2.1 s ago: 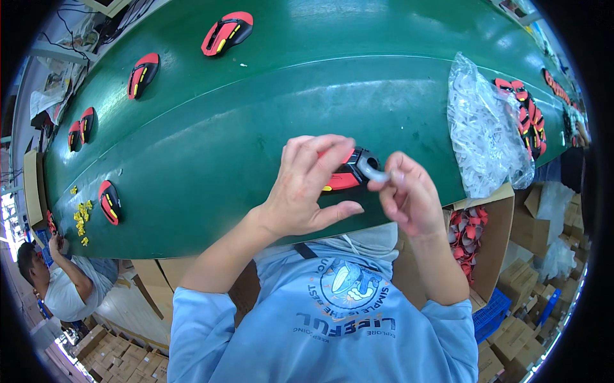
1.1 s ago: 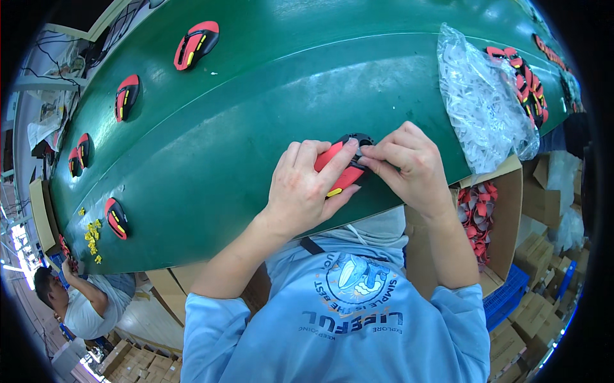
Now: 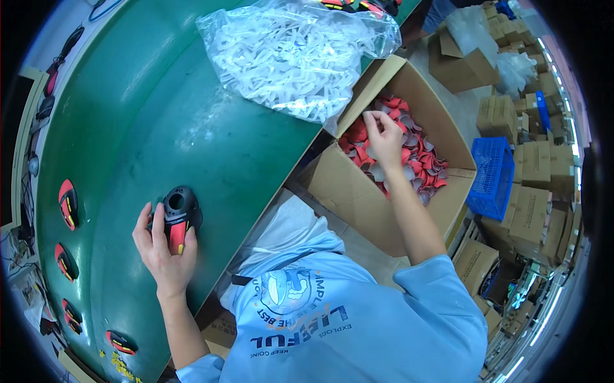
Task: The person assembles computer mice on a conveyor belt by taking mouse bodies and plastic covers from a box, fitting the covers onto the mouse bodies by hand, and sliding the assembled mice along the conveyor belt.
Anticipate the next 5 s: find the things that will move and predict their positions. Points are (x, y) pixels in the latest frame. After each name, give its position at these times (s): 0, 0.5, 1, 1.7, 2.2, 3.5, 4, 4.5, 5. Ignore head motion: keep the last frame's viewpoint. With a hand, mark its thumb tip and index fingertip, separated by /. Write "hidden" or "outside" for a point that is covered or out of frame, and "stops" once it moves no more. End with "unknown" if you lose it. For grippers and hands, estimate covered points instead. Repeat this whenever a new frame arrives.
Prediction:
red and black mouse body: (178, 218) (185, 231) (199, 209) (196, 212) (195, 211) (186, 213) (195, 193) (140, 179) (101, 168)
red plastic cover: hidden (380, 143) (217, 172) (200, 138) (220, 137) (207, 189) (210, 184) (147, 169) (103, 157)
clear plastic insert: (177, 217) (182, 223) (189, 217) (201, 207) (200, 204) (201, 198) hidden hidden hidden
left hand: (182, 229)/(159, 202) (188, 241)/(161, 199) (217, 219)/(196, 191) (210, 225)/(181, 195) (208, 223)/(180, 194) (213, 219)/(173, 190) (215, 211)/(206, 185) (209, 227)/(201, 201) (193, 216)/(188, 194)
right hand: (363, 120)/(365, 118) (392, 133)/(383, 122) (226, 174)/(226, 172) (208, 145)/(193, 123) (245, 115)/(214, 93) (225, 203)/(192, 179) (225, 197)/(199, 169) (155, 256)/(141, 231) (142, 236)/(141, 221)

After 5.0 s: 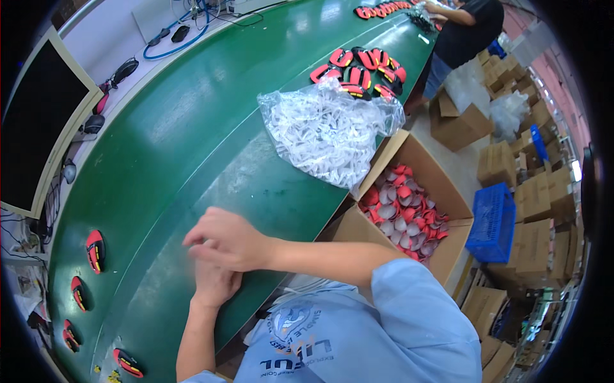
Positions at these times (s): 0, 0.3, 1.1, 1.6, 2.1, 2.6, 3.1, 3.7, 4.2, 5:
red and black mouse body: (151, 199) (132, 189) (113, 209) stops
red and black mouse body: (385, 93) (385, 93) (395, 86) (259, 240) (235, 251) (234, 251) (237, 248) (237, 245) (228, 248) (225, 247)
red plastic cover: (155, 190) (133, 179) (110, 193) stops
clear plastic insert: hidden hidden hidden hidden hidden hidden (249, 237) (241, 245) (226, 246) (223, 245)
left hand: (234, 257)/(236, 237) (164, 204)/(149, 180) (251, 265)/(240, 243) (262, 263)/(238, 225) (257, 246)/(220, 218) (257, 248)/(228, 222) (258, 257)/(232, 231) (243, 260)/(229, 234) (229, 263)/(212, 234) (224, 260)/(208, 231)
right hand: (200, 263)/(199, 251) (331, 176)/(329, 174) (383, 102)/(399, 79) (302, 215)/(285, 190) (350, 98)/(349, 91) (378, 91)/(374, 81) (262, 236)/(260, 230) (276, 267)/(256, 242) (385, 140)/(386, 139) (400, 185)/(396, 181)

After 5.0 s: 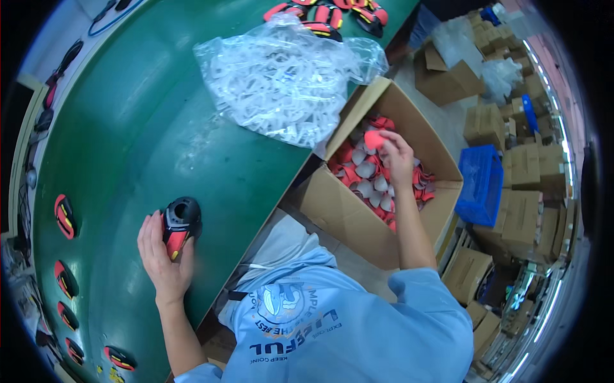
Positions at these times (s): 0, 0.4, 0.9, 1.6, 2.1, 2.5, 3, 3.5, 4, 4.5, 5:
red and black mouse body: (179, 226) (196, 223) (182, 236) (200, 226) (201, 225) (202, 223) (203, 218) (203, 224) (203, 231) (204, 237) (208, 229)
red plastic cover: (374, 140) (236, 178) (233, 266) (225, 201) (226, 201) (228, 202) (223, 197) hidden hidden hidden (224, 216)
clear plastic insert: (178, 224) (203, 215) (187, 228) (197, 224) (197, 224) hidden hidden hidden hidden hidden hidden
left hand: (183, 239)/(158, 212) (217, 235)/(180, 206) (226, 276)/(222, 276) (217, 239)/(182, 210) (217, 240)/(180, 210) (217, 238)/(187, 209) (212, 232)/(190, 205) (217, 247)/(208, 220) (213, 244)/(202, 219) (213, 231)/(177, 202) (211, 247)/(162, 212)
right hand: (385, 139)/(380, 134) (243, 179)/(231, 171) (241, 269)/(213, 251) (225, 224)/(196, 202) (228, 227)/(195, 201) (230, 224)/(198, 198) (224, 221)/(196, 191) (154, 269)/(143, 247) (143, 244)/(141, 229) (125, 223)/(107, 194) (212, 252)/(175, 217)

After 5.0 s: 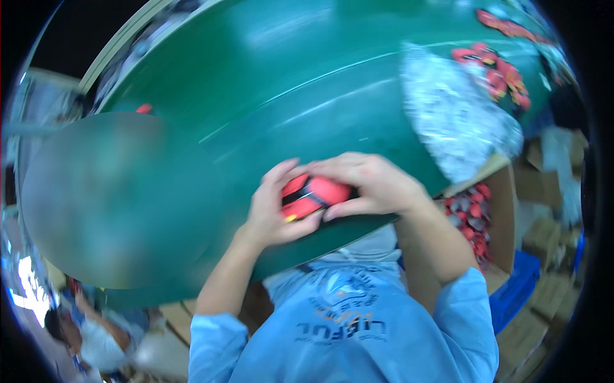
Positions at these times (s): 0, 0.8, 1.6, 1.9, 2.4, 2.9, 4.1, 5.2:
red and black mouse body: (313, 195) (208, 90) stops
red and black mouse body: hidden (476, 84) (346, 179) (316, 184) (312, 185) (328, 186) (325, 185) (319, 187)
red plastic cover: (333, 191) (215, 72) stops
clear plastic insert: hidden hidden hidden hidden (477, 98) (366, 168) (342, 181) (324, 183)
left hand: (311, 214)/(289, 157) (262, 148)/(255, 119) (343, 200)/(338, 152) (316, 203)/(302, 162) (304, 204)/(297, 165) (331, 199)/(312, 164) (329, 205)/(332, 180) (310, 207)/(317, 177)
right hand: (326, 219)/(308, 170) (480, 95)/(482, 78) (392, 181)/(389, 135) (453, 110)/(456, 100) (475, 100)/(477, 94) (391, 157)/(389, 146) (349, 188)/(338, 165) (492, 209)/(491, 205)

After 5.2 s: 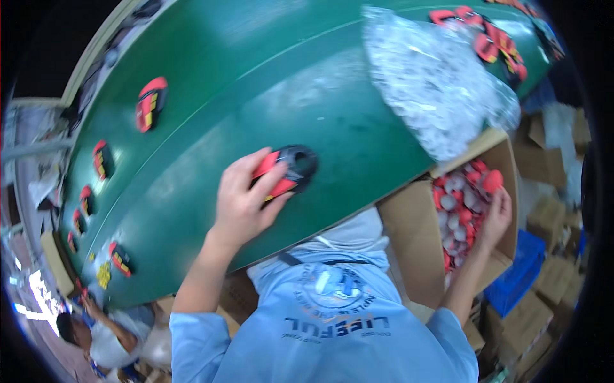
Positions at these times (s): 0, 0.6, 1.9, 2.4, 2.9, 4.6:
red and black mouse body: (285, 172) (275, 175) (277, 178) (281, 180) (278, 177) (135, 64)
red plastic cover: (492, 182) (293, 169) (300, 169) (301, 172) (296, 169) (144, 51)
clear plastic insert: (290, 168) hidden (305, 168) (305, 171) hidden hidden
left hand: (280, 193)/(279, 162) (292, 192)/(291, 158) (296, 196)/(281, 146) (295, 197)/(284, 150) (302, 189)/(308, 161) (251, 153)/(230, 116)
right hand: (491, 188)/(490, 184) (316, 179)/(307, 145) (325, 185)/(312, 149) (327, 188)/(311, 152) (320, 165)/(312, 125) unknown

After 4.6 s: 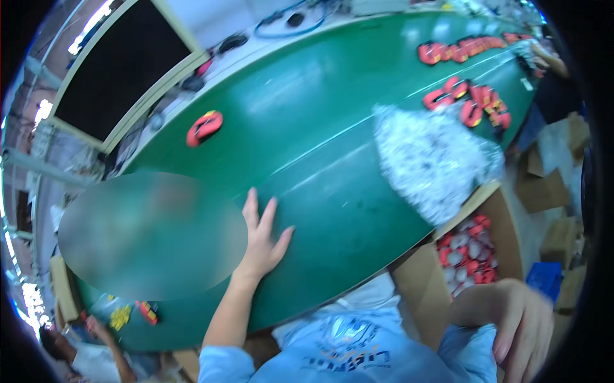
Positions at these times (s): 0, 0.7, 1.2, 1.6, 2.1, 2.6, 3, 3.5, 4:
red and black mouse body: (438, 99) (434, 69) (331, 238) (334, 238) (307, 248) (320, 243) (328, 243) (293, 243) (317, 244)
clear plastic insert: hidden hidden hidden hidden (444, 133) (326, 234) (333, 239) (296, 241) (322, 241)
left hand: (286, 229)/(270, 198) (282, 238)/(265, 209) (310, 256)/(311, 229) (330, 256)/(330, 222) (306, 261)/(296, 231) (326, 257)/(316, 222) (326, 258)/(324, 227) (296, 251)/(292, 219) (314, 259)/(310, 217)

